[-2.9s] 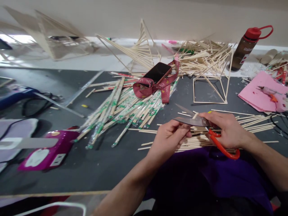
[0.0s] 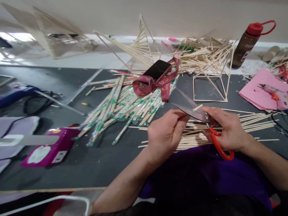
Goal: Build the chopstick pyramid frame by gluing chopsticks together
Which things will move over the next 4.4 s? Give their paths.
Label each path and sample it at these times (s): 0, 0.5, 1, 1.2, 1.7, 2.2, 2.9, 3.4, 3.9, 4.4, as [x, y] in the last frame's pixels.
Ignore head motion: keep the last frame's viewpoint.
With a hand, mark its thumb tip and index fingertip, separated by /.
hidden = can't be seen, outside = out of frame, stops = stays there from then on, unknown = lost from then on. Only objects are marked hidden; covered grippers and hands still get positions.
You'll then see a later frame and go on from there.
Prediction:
scissors with red and yellow handles: [207, 119] [207, 119] [223, 99] [226, 101] [227, 99] [213, 114] [206, 113] [224, 94] [210, 106] [210, 104]
bare wooden chopstick: [193, 112] [194, 114] [195, 107] [200, 109] [177, 122] [174, 129] [176, 123] [177, 112] [198, 94] [200, 97]
purple cloth: [207, 171] [207, 171] [197, 163] [194, 162] [185, 148] [209, 167] [193, 165] stops
right hand: [204, 129]/[200, 111] [200, 137]/[201, 110] [212, 126]/[209, 96] [217, 132]/[215, 100] [216, 136]/[206, 88] [205, 141]/[197, 114] [200, 139]/[192, 113] [213, 119]/[206, 95] [198, 123]/[199, 97] [198, 125]/[201, 92]

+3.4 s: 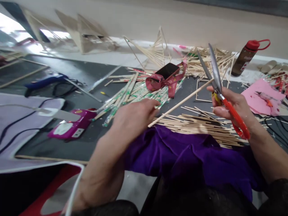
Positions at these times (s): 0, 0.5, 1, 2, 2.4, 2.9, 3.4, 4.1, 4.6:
scissors with red and yellow handles: [219, 91] [208, 102] [208, 100] [203, 106] [203, 104] [203, 104] [204, 107] [203, 104] [207, 106]
bare wooden chopstick: [181, 103] [199, 90] [200, 92] [195, 99] [195, 102] [194, 101] [195, 104] [196, 98] [196, 99]
left hand: [159, 106]/[159, 109] [196, 93]/[199, 96] [195, 95]/[200, 95] [191, 101]/[195, 107] [191, 104]/[197, 105] [193, 106]/[192, 110] [198, 101]/[193, 113] [191, 101]/[195, 104] [200, 101]/[194, 110]
right hand: [208, 109]/[205, 92] [197, 114]/[200, 94] [197, 116]/[201, 89] [196, 117]/[195, 95] [194, 121]/[195, 92] [196, 122]/[195, 95] [200, 127]/[194, 99] [196, 118]/[198, 97] [203, 121]/[198, 98]

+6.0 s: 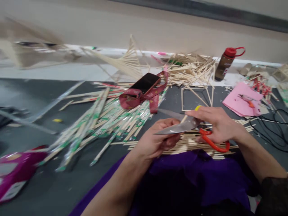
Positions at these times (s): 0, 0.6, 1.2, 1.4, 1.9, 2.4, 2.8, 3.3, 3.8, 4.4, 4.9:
scissors with red and yellow handles: [196, 125] [247, 105] [239, 112] [237, 110] stops
bare wooden chopstick: [181, 122] [180, 115] [189, 125] [191, 125] [192, 127] [189, 123] [189, 127] [188, 124] [187, 124] [208, 110] [212, 107]
left hand: [182, 128]/[177, 134] [185, 119]/[180, 124] [190, 126]/[193, 127] [189, 127]/[192, 128] [191, 127]/[191, 129] [186, 124]/[186, 126] [189, 127]/[192, 131] [186, 127]/[194, 124] [187, 126]/[191, 112] [191, 128]/[192, 128] [194, 131]/[191, 132]
right hand: [194, 140]/[186, 115] [238, 110]/[247, 98] [234, 112]/[236, 110] [204, 126]/[199, 122] [196, 127]/[196, 129] [194, 123]/[195, 127] [193, 126]/[199, 135] [218, 107]/[218, 112] [222, 96]/[219, 101] [218, 100]/[215, 101] [221, 95]/[220, 98]

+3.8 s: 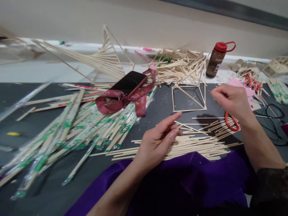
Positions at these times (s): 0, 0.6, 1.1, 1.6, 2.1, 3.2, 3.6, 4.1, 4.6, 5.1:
bare wooden chopstick: [177, 128] [199, 112] [203, 108] [205, 111] [201, 112] [130, 116] [139, 113] [143, 116] [151, 117] [148, 116]
left hand: [177, 130]/[181, 114] [181, 132]/[182, 132] [185, 135]/[183, 136] [189, 139]/[184, 146] [182, 126]/[183, 129] [177, 126]/[173, 126] [175, 122]/[167, 121] [178, 124]/[168, 123] [177, 126]/[168, 123] [179, 125]/[172, 121]
right hand: [213, 94]/[211, 100] [208, 101]/[205, 102] [211, 95]/[210, 98] [211, 91]/[211, 98] [207, 90]/[212, 100] [179, 126]/[181, 132] [176, 129]/[178, 132] [181, 129]/[180, 133] [187, 127]/[186, 131] [182, 128]/[184, 132]

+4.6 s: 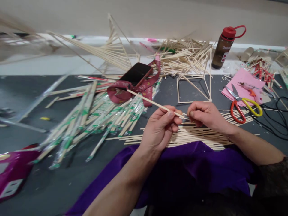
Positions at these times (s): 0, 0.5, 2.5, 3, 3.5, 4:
pink hot glue gun: [250, 89] [250, 89] outside [200, 83] [195, 88] [202, 93]
left hand: [181, 113]/[173, 111] [183, 113]/[176, 110] [186, 114]/[176, 112] [183, 113]/[174, 111] [186, 115]/[178, 113] [168, 105]/[161, 103]
right hand: [191, 116]/[190, 119] [186, 116]/[188, 120] [285, 67]/[277, 69] [208, 94]/[201, 93] [205, 114]/[196, 100] [204, 109]/[198, 105]

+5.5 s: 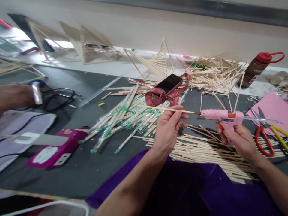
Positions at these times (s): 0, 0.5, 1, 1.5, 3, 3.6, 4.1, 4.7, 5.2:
bare wooden chopstick: [167, 109] [167, 109] [167, 109] [167, 109] [166, 109] [167, 108] [169, 109] [171, 109] [177, 104]
pink hot glue gun: [225, 118] [225, 119] [225, 119] [226, 119] [228, 118] [234, 110] [235, 111] outside outside
left hand: [185, 110]/[182, 108] [185, 110]/[182, 109] [185, 110]/[182, 109] [185, 110]/[182, 110] [184, 110]/[181, 109] [184, 109]/[182, 109] [186, 109]/[183, 109] [191, 112]/[187, 112] [202, 116]/[200, 111]
right hand: [222, 131]/[219, 133] [221, 131]/[222, 139] [222, 132]/[223, 141] [222, 131]/[220, 137] [223, 129]/[218, 131] [236, 137]/[223, 121] [239, 149]/[226, 120] outside outside

